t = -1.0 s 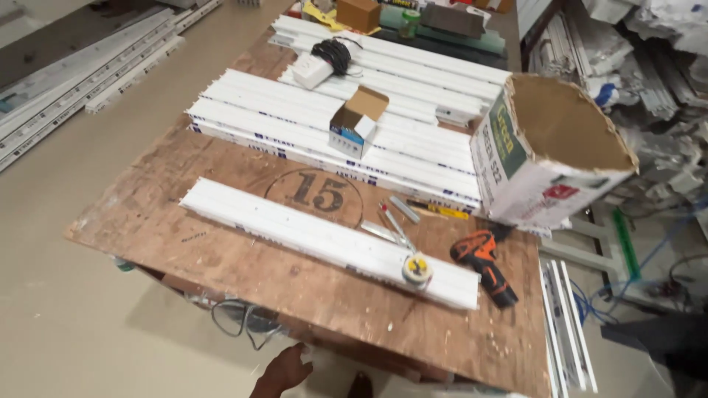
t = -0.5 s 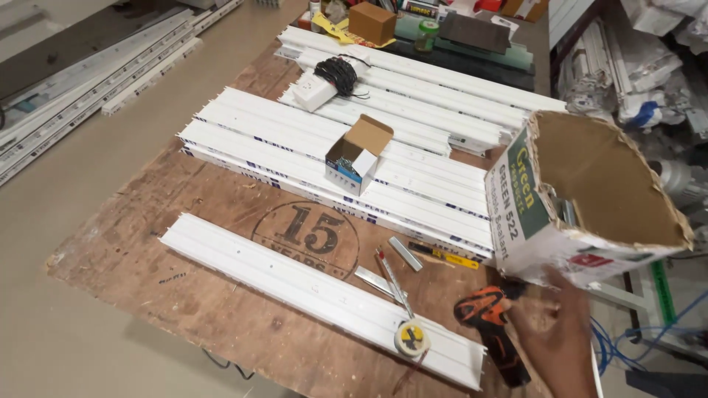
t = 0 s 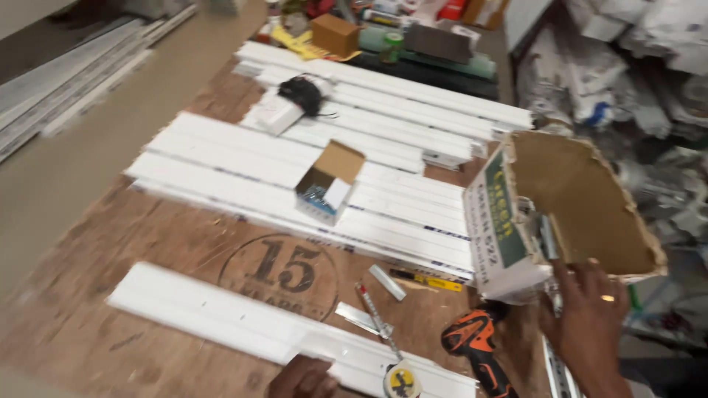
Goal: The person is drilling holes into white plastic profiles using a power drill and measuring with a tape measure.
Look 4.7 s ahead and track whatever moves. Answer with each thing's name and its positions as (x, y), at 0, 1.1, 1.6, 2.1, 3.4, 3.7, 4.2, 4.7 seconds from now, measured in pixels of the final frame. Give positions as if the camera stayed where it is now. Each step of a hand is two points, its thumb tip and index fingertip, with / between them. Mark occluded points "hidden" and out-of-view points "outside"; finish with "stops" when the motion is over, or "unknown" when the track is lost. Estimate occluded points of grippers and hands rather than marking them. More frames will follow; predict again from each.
large open cardboard box with green label: (556, 219) (578, 221) (571, 215) (566, 216) (565, 212) (564, 211) (560, 209) (555, 199)
left hand: (350, 369)/(343, 351) (505, 256)/(489, 222) (506, 252)/(487, 221) (505, 252)/(487, 221) (507, 255)/(489, 222) (506, 256)/(489, 222) (508, 255)/(489, 222) (518, 216)/(482, 215)
right hand: (542, 300)/(564, 262) (520, 261)/(498, 225) (515, 259)/(500, 238) (515, 256)/(499, 239) (503, 270)/(486, 253) (505, 267)/(487, 248) (505, 270)/(489, 251) (548, 250)/(538, 224)

